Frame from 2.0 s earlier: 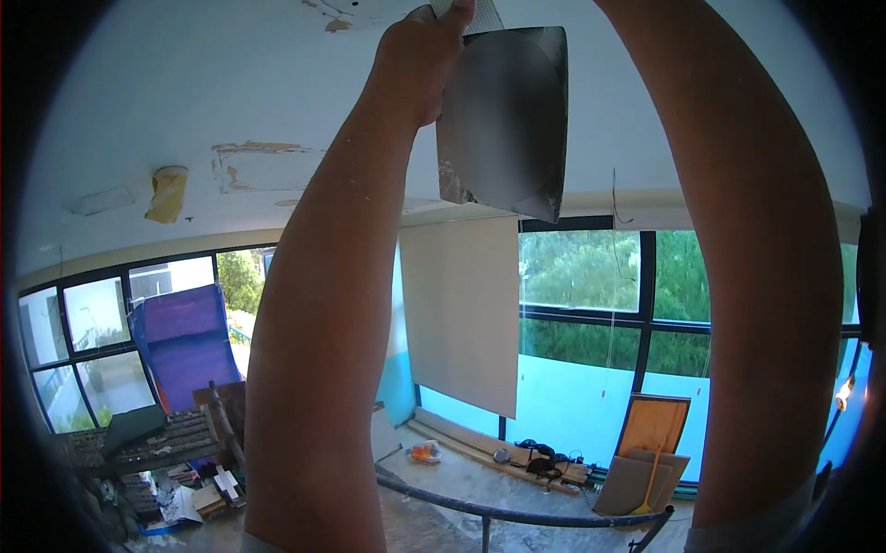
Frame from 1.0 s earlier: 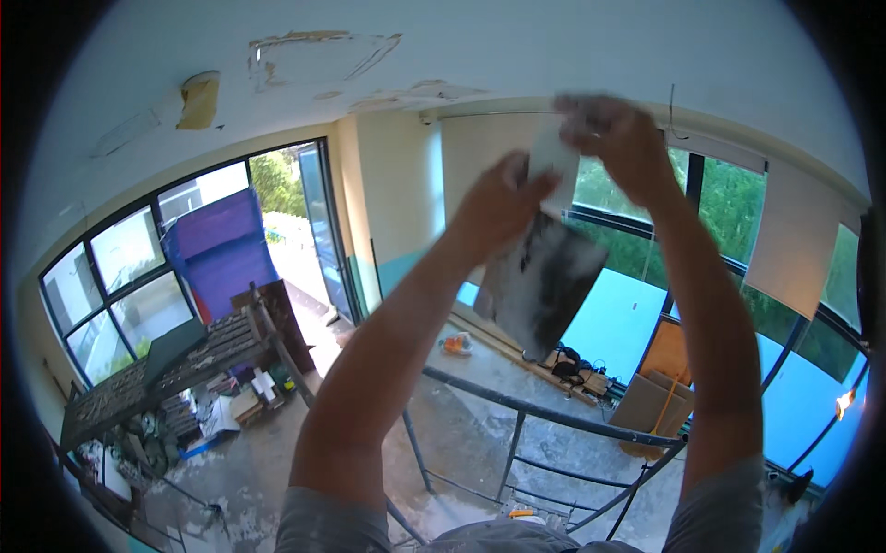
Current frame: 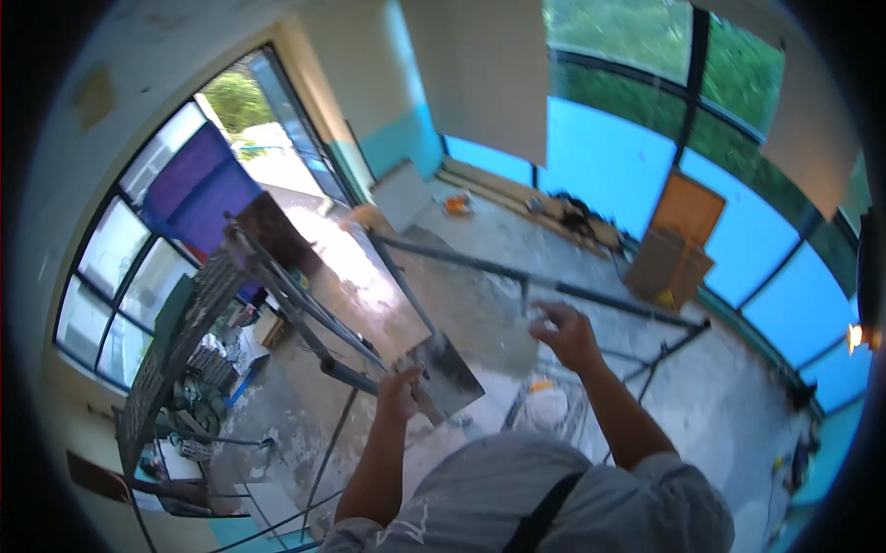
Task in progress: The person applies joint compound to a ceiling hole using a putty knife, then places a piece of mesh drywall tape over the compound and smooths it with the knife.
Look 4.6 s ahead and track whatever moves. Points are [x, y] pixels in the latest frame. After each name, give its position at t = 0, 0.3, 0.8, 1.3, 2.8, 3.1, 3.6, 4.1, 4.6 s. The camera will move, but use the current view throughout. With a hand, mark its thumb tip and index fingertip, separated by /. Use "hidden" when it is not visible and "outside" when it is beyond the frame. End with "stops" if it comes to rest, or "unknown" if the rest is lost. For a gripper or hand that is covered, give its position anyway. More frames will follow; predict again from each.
wide metal putty knife: [440, 376] [478, 349] [496, 358] [494, 365] [483, 377] [456, 343] [458, 336] [463, 369] [347, 314]
roll of white mesh drywall tape: [516, 346] [523, 351] [518, 380] [515, 396] [522, 408] [521, 366] [512, 373] [438, 346] [325, 281]
strip of mesh tape: hidden hidden hidden hidden hidden [507, 285] [485, 292] [512, 230] hidden
left hand: [416, 362]/[420, 355] [466, 366]/[472, 348] [485, 379]/[502, 363] [487, 389]/[503, 375] [464, 390]/[474, 374] [438, 364]/[444, 345] [448, 351]/[456, 339] [452, 365]/[451, 327] [360, 310]/[353, 298]
right hand: [536, 333]/[539, 307] [532, 337]/[533, 307] [520, 367]/[520, 319] [517, 377]/[516, 329] [513, 388]/[509, 338] [515, 349]/[513, 295] [504, 352]/[499, 296] [489, 284]/[508, 222] unknown

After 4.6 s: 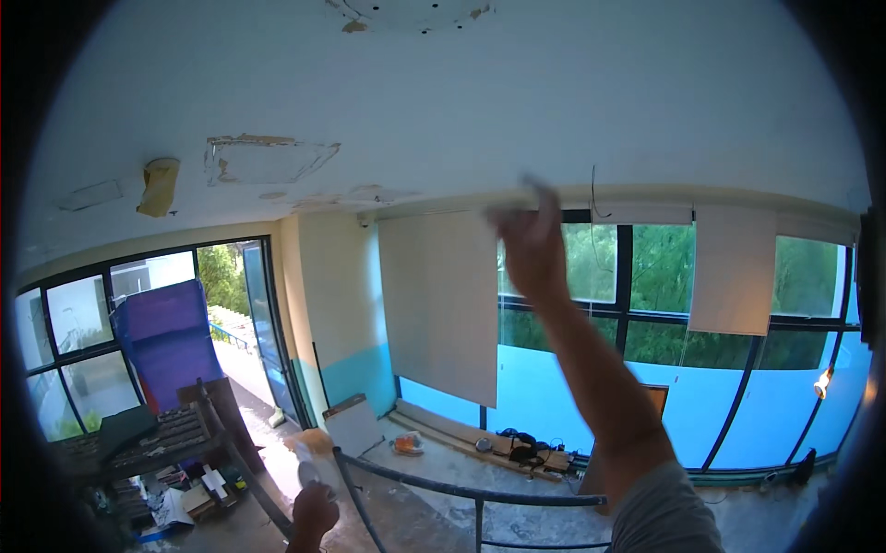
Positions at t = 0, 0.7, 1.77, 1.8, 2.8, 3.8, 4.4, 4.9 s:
wide metal putty knife: [324, 503] [332, 515] [333, 517] [334, 517] [345, 521] [342, 529] [369, 510] [355, 410]
roll of white mesh drywall tape: [307, 473] [315, 485] [312, 481] [312, 481] [318, 482] [319, 499] [365, 463] [348, 358]
strip of mesh tape: [519, 196] outside outside outside outside hidden hidden hidden
left hand: [337, 501]/[330, 492] [322, 507]/[325, 501] [326, 507]/[327, 501] [326, 507]/[327, 501] [327, 507]/[329, 501] [328, 515]/[326, 510] [363, 512]/[368, 500] [337, 423]/[348, 407]
right hand: [499, 220]/[508, 196] outside outside outside outside [513, 11]/[545, 24] [383, 459]/[388, 408] [383, 340]/[385, 328]

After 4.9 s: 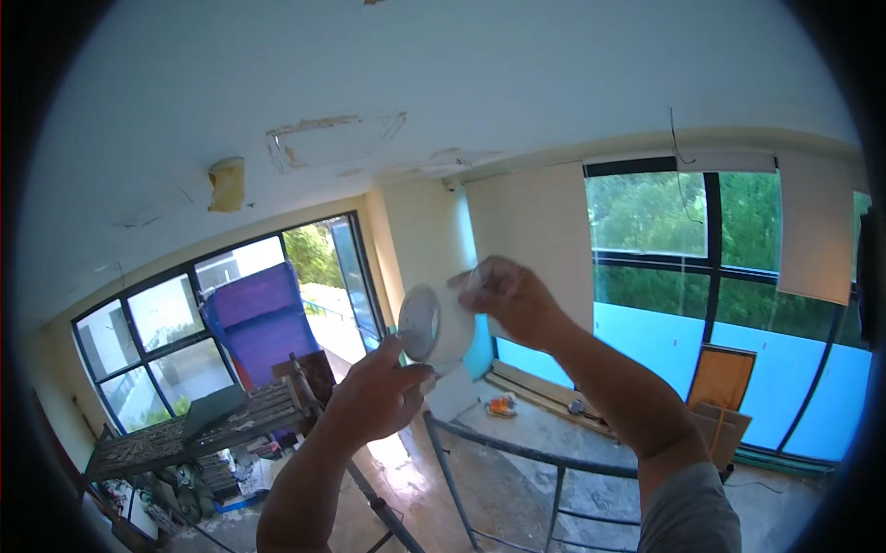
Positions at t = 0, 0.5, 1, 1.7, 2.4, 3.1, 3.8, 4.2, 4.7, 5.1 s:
wide metal putty knife: [435, 376] [433, 115] [443, 56] [446, 200] [466, 437] [484, 477] [490, 443] [486, 439] [492, 435] [470, 451]
roll of white mesh drywall tape: [426, 324] [437, 66] outside [448, 145] [460, 405] [483, 441] [505, 447] [508, 444] [509, 448] [504, 422]
left hand: [416, 391]/[427, 374] [420, 127]/[417, 93] [459, 37]/[429, 8] [446, 194]/[420, 169] [457, 440]/[447, 423] [477, 473]/[467, 463] [490, 465]/[495, 449] [502, 457]/[505, 445] [507, 452]/[509, 440] [474, 455]/[469, 450]
right hand: [462, 303]/[464, 290] [481, 25]/[481, 22] outside [473, 119]/[498, 93] [468, 405]/[461, 383] [488, 447]/[480, 427] [512, 448]/[504, 421] [509, 448]/[496, 418] [511, 444]/[496, 417] [505, 422]/[498, 393]

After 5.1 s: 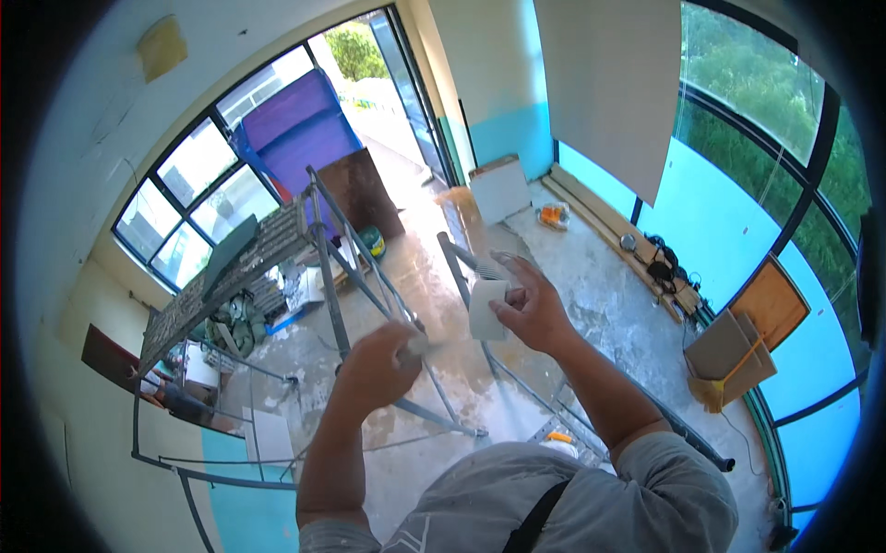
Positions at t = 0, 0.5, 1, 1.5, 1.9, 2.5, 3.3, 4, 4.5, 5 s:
wide metal putty knife: [426, 348] [367, 346] [374, 344] [383, 337] [380, 339] stops
roll of white mesh drywall tape: [489, 310] [346, 327] hidden hidden hidden hidden hidden [362, 315] stops
strip of mesh tape: [491, 254] [457, 1] hidden hidden hidden hidden hidden hidden hidden hidden
left hand: [428, 357]/[427, 345] [363, 339]/[352, 321] [357, 333]/[357, 324] [370, 331]/[366, 325] [371, 333]/[366, 325] [372, 336]/[366, 325] [372, 330]/[368, 326] [368, 334]/[360, 323] stops
right hand: [489, 311]/[492, 260] [408, 25]/outside unknown

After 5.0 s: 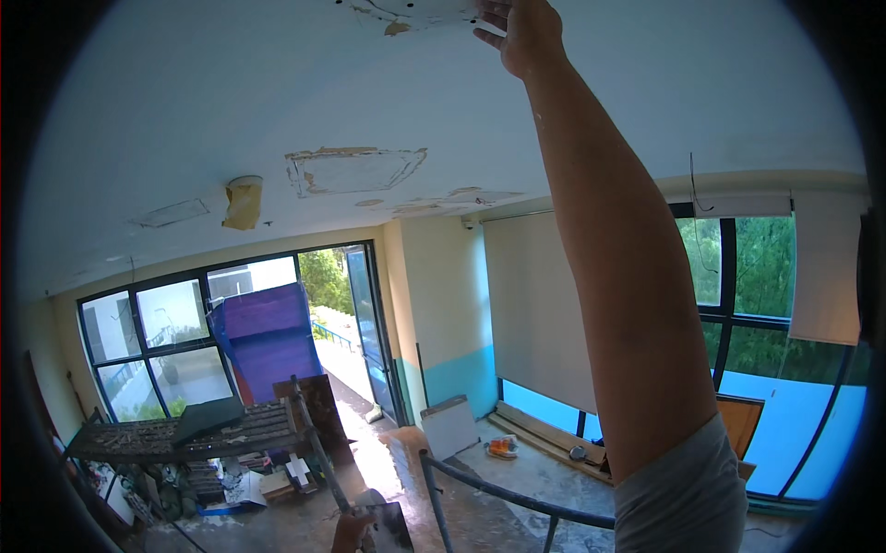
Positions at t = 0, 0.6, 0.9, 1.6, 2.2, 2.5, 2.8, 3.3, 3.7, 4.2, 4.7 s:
wide metal putty knife: [389, 527] [390, 529] [409, 490] [407, 417] [406, 410] hidden hidden hidden hidden hidden hidden
roll of white mesh drywall tape: [370, 502] [372, 501] [397, 458] [400, 366] [394, 364] [387, 393] [385, 464] [369, 508] [381, 528] outside [373, 531]
left hand: [375, 515]/[367, 508] [381, 515]/[376, 512] [405, 497]/[398, 480] [400, 424]/[402, 408] [400, 416]/[398, 408] [398, 442]/[395, 433] [399, 504]/[394, 495] [391, 542]/[385, 538] outside outside outside
right hand: outside [471, 39]/[460, 55] [406, 365]/[407, 352] [435, 370]/[431, 336] [431, 367]/[428, 346] [424, 388]/[418, 368] [414, 459]/[406, 440] [397, 502]/[390, 485] [403, 518]/[398, 507] [403, 545]/[400, 536] [376, 503]/[378, 499]

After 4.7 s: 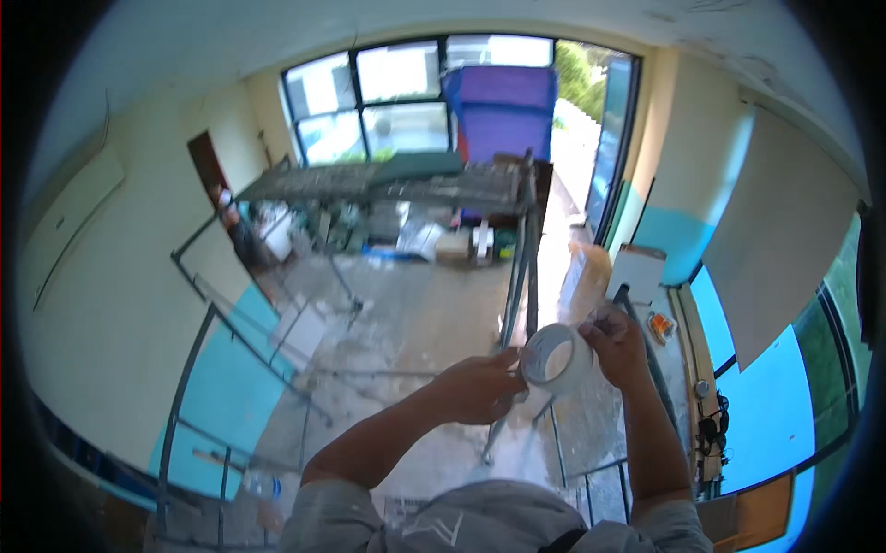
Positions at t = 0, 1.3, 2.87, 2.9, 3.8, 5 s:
wide metal putty knife: hidden hidden [568, 375] [574, 372] [559, 382] [463, 427]
roll of white mesh drywall tape: [556, 358] hidden [599, 354] [597, 359] [576, 403] [528, 354]

